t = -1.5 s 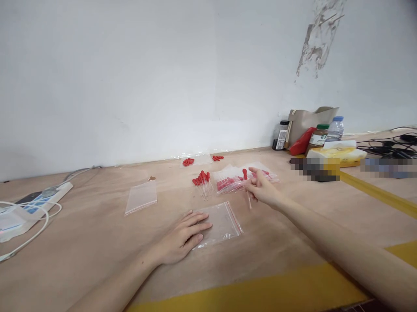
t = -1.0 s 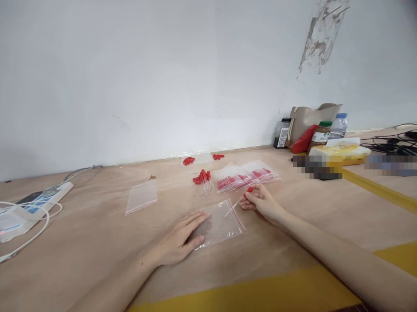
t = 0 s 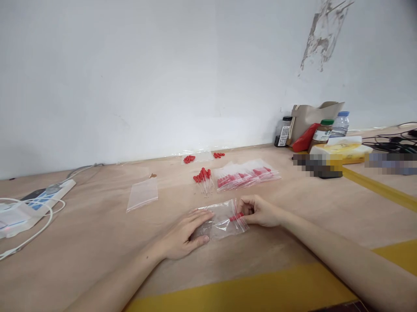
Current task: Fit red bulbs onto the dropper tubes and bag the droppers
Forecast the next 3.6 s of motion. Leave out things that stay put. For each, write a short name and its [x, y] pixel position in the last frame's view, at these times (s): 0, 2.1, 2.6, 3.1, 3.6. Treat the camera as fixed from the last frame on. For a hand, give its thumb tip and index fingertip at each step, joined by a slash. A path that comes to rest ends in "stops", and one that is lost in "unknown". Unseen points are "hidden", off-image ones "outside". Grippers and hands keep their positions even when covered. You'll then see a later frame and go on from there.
dropper with red bulb: hidden [212, 175] [257, 189] [251, 197] [239, 206]
right hand: [239, 224]/[242, 217] [210, 168]/[209, 166] [261, 179]/[262, 173] [252, 189]/[254, 183] [246, 208]/[248, 202]

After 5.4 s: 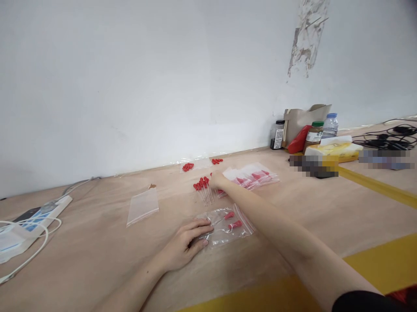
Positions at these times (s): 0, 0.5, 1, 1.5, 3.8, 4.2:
dropper with red bulb: [211, 185] [256, 187] [246, 202] [235, 214] [221, 222] [221, 222]
right hand: [202, 176]/[203, 174] [254, 186]/[259, 171] [248, 196]/[252, 191] [243, 213]/[241, 209] unknown

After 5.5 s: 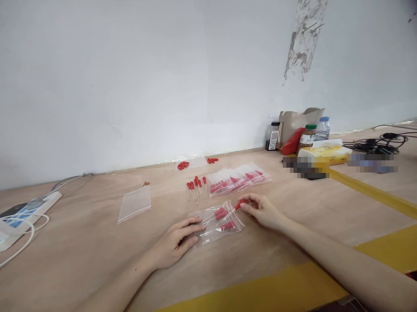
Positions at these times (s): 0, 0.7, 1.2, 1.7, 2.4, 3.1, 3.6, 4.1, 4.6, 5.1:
clear zip bag: [216, 224] [216, 224] [215, 225] [215, 222] [218, 223] [217, 221] [217, 223] [216, 224] [220, 227] [231, 191]
dropper with red bulb: [231, 212] [215, 223] [215, 223] [215, 223] [215, 223] [215, 223] hidden hidden hidden hidden
dropper with red bulb: [206, 186] [206, 186] [206, 186] [209, 176] [242, 199] [243, 202] [228, 218] [219, 222] hidden hidden
left hand: [195, 237]/[206, 229] [196, 238]/[206, 226] [196, 240]/[206, 232] [196, 240]/[209, 229] [196, 239]/[209, 226] [196, 239]/[209, 227] [196, 238]/[206, 222] [197, 239]/[208, 225] [196, 239]/[210, 226] [162, 209]/[162, 199]
right hand: [241, 205]/[240, 202] [235, 214]/[232, 216] [200, 176]/[200, 175] [212, 170]/[211, 162] [240, 196]/[245, 184] [242, 199]/[248, 190] [237, 217]/[235, 213] [235, 219]/[231, 221] [229, 208]/[234, 211] [247, 179]/[248, 181]

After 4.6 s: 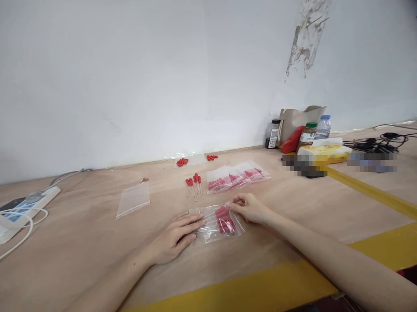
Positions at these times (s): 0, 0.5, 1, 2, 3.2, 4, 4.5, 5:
clear zip bag: [217, 223] [229, 187] [216, 180] stops
clear zip bag: [134, 200] [134, 200] [134, 199] [164, 231] [196, 227] [204, 224] [206, 225] [209, 222]
dropper with red bulb: hidden hidden hidden [196, 185] [231, 199] [221, 224] [221, 224] [217, 226]
left hand: [194, 234]/[207, 222] [161, 205]/[161, 195] [149, 205]/[144, 199] [165, 243]/[174, 220] [186, 236]/[198, 219] [201, 241]/[207, 216] unknown
right hand: [227, 204]/[232, 208] [246, 176]/[247, 178] [220, 177]/[221, 177] [196, 181]/[198, 180] [232, 191]/[237, 183] [233, 224]/[229, 221] [230, 229]/[231, 222] [233, 224]/[228, 224]

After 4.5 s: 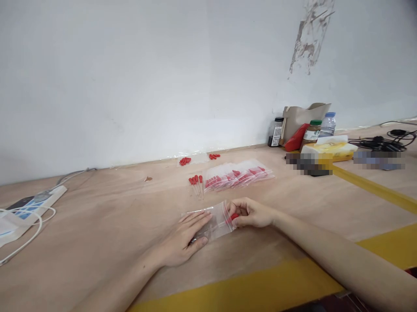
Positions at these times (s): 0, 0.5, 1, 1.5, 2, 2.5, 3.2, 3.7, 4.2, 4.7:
clear zip bag: [211, 222] [214, 219] [214, 218] [219, 217] [213, 219] [219, 217] stops
dropper with red bulb: hidden hidden hidden hidden [199, 186] [207, 174] [246, 193] [250, 193] [241, 198] [225, 213]
right hand: [235, 227]/[235, 220] [238, 222]/[232, 222] [234, 216]/[235, 220] [234, 193]/[232, 193] [192, 178]/[195, 174] [202, 171]/[203, 172] [246, 189]/[252, 181] [248, 189]/[253, 179] [246, 190]/[250, 188] [238, 213]/[233, 210]

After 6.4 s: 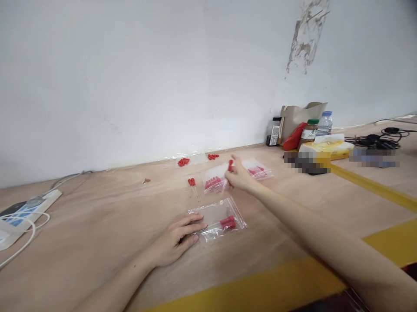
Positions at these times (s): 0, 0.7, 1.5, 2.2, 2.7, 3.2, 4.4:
clear zip bag: [218, 219] [220, 219] [217, 219] [210, 223] [210, 224] [219, 219] [218, 219]
dropper with red bulb: [229, 175] [234, 203] [218, 219] stops
dropper with red bulb: [195, 188] [195, 188] [195, 188] [197, 187] [198, 187] hidden [227, 210]
left hand: [196, 236]/[208, 226] [195, 236]/[208, 224] [196, 235]/[207, 219] [197, 236]/[202, 229] [197, 236]/[204, 228] [197, 236]/[207, 225] [197, 236]/[204, 216]
right hand: [224, 174]/[225, 160] [242, 194]/[241, 192] [236, 204]/[231, 204] unknown

